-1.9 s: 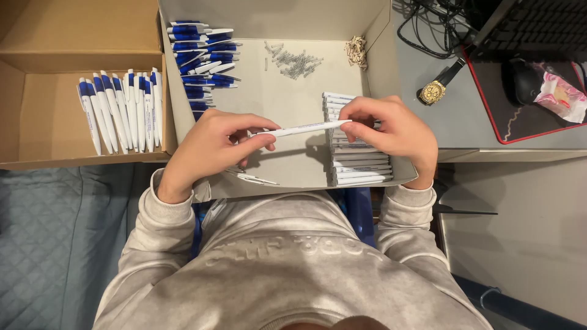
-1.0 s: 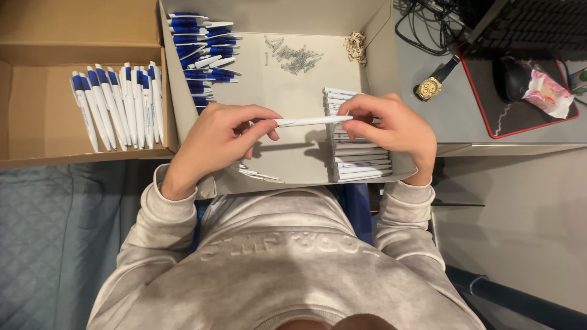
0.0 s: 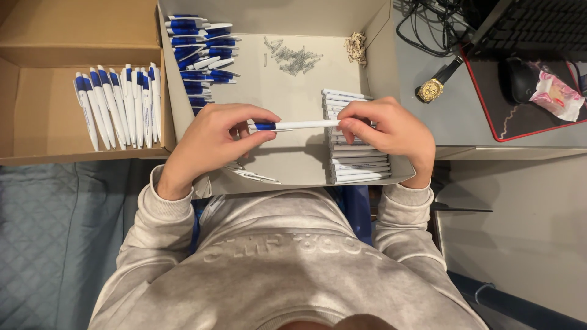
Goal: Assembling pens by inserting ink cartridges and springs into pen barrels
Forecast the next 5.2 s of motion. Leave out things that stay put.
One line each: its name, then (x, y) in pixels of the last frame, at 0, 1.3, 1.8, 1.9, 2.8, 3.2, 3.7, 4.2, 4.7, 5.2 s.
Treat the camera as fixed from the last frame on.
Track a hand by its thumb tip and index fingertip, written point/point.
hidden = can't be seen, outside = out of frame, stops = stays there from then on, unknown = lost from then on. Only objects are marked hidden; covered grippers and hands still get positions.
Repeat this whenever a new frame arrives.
right hand: (344, 119)/(337, 129) (337, 125)/(343, 140) (339, 121)/(349, 145) (341, 120)/(341, 136) (336, 129)/(330, 136) (335, 129)/(339, 144) (339, 127)/(325, 124) stops

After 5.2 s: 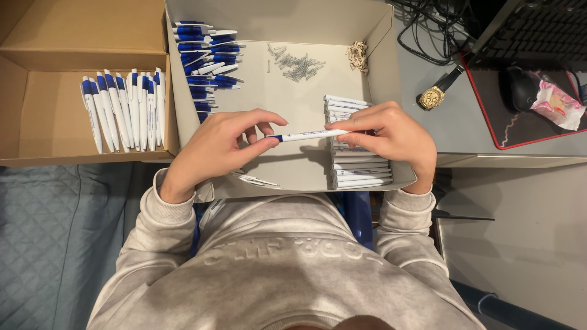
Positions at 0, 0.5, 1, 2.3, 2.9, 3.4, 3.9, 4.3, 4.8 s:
white pen with blue grip: (306, 136) (307, 136) (205, 116) (136, 95) (150, 105) (150, 99) stops
left hand: (274, 140)/(284, 124) (275, 143)/(283, 132) (186, 107)/(174, 102) (144, 86)/(139, 81) (153, 88)/(140, 81) (143, 76)/(130, 68) (205, 79)/(198, 65) (245, 147)/(250, 140) (243, 187)/(253, 168)
right hand: (340, 135)/(326, 129) (340, 134)/(326, 128) (345, 133)/(333, 130) (346, 135)/(335, 137) (345, 135)/(334, 137) (346, 133)/(335, 135) (356, 124)/(345, 129) (353, 117)/(341, 123) (350, 125)/(338, 129)

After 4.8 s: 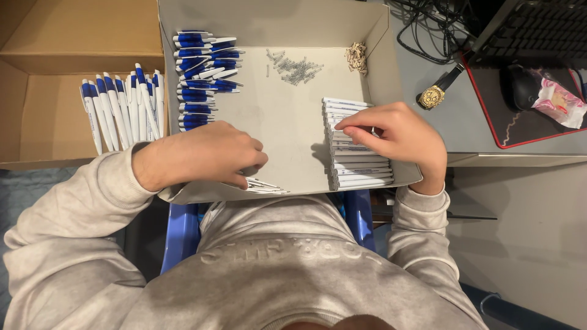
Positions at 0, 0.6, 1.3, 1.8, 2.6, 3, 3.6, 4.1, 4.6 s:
thin white ink cartridge: hidden hidden hidden (274, 169) (310, 131) (290, 126) (313, 142) (311, 155) (321, 157)
left hand: (242, 188)/(251, 169) (232, 179)/(236, 172) (235, 179)/(234, 175) (257, 165)/(249, 165) (291, 132)/(285, 131) (273, 130)/(270, 127) (299, 142)/(293, 137) (269, 85)/(262, 70) (256, 96)/(255, 85)
right hand: (348, 126)/(336, 129) (345, 128)/(335, 131) (344, 129)/(334, 132) (344, 128)/(334, 132) (343, 135)/(336, 133) (341, 138)/(331, 132) (339, 141)/(337, 145) (342, 138)/(337, 137) (343, 136)/(346, 143)

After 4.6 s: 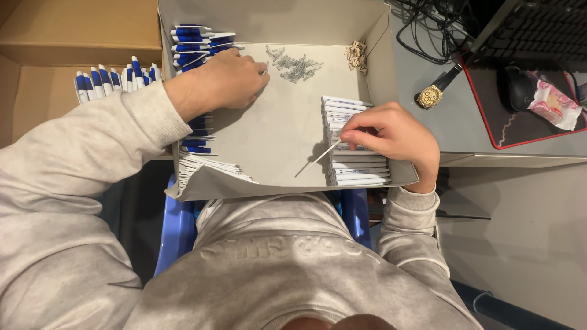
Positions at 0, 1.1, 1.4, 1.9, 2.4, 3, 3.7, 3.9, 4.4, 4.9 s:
thin white ink cartridge: (321, 156) (320, 153) (322, 154) (321, 155) (319, 148) (374, 117) (336, 140) (341, 141) stops
small metal spring: (267, 68) hidden hidden hidden (279, 76) (282, 111) (315, 140) (320, 143) stops
left hand: (255, 93)/(254, 83) (250, 90)/(247, 94) (256, 96)/(259, 101) (268, 99)/(258, 98) (257, 89)/(261, 87) (281, 104)/(266, 104) (314, 142)/(297, 137) (312, 136)/(294, 143) (318, 146)/(303, 145) (306, 137)/(305, 142)
right hand: (344, 135)/(346, 143) (343, 134)/(345, 141) (344, 133)/(349, 144) (344, 134)/(348, 143) (352, 124)/(350, 129) (381, 103)/(390, 107) (327, 143)/(321, 134) (328, 143)/(325, 136) stops

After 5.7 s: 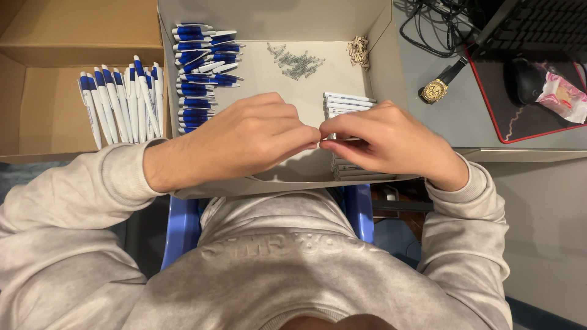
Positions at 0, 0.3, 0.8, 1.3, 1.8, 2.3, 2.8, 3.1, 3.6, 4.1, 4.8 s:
white pen barrel: (349, 96) (349, 96) (349, 96) (349, 96) (349, 96) (349, 96) (344, 97) (342, 95) (342, 82) (293, 94) (279, 134)
left hand: (314, 141)/(304, 140) (311, 134)/(305, 138) (317, 144)/(304, 141) (314, 155)/(318, 125) (257, 128)/(245, 117) (244, 131)/(232, 130) (245, 134)/(231, 134) (244, 136)/(230, 135) (246, 136)/(231, 135) (271, 130)/(269, 112) (292, 141)/(283, 143)
right hand: (327, 145)/(326, 136) (330, 140)/(329, 136) (327, 145)/(325, 136) (331, 130)/(327, 129) (383, 24)/(366, 30) (351, 65)/(355, 68) (345, 93)/(351, 94) (345, 90)/(352, 93) (343, 81)/(351, 80) (307, 92)/(308, 89) (314, 111)/(292, 108)

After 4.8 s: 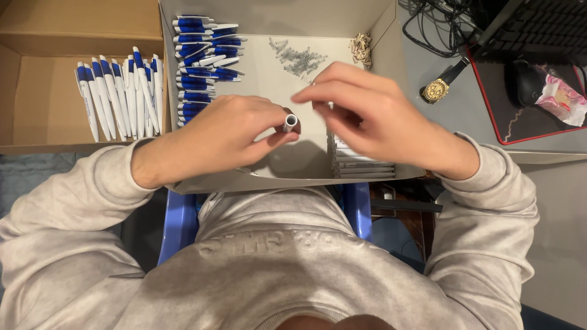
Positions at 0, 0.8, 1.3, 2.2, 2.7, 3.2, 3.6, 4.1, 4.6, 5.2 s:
thin white ink cartridge: hidden (342, 113) (337, 119) (316, 124) (315, 131) (319, 122) (316, 123) (320, 115) (317, 119) hidden
white pen barrel: (288, 126) (281, 130) (284, 136) (286, 140) (287, 141) (283, 135) (285, 134) (286, 128) stops
left hand: (294, 137)/(285, 138) (283, 133)/(260, 134) (281, 137)/(259, 137) (281, 140)/(267, 143) (282, 142)/(270, 138) (280, 138)/(262, 136) (281, 139)/(263, 134) (280, 132)/(263, 130) stops
right hand: (319, 106)/(296, 102) (337, 112)/(328, 115) (332, 121)/(330, 122) (326, 121)/(322, 129) (320, 123)/(314, 125) (335, 113)/(327, 119) (330, 114)/(324, 117) (333, 107)/(324, 111) (329, 109)/(320, 115) (328, 115)/(316, 115)

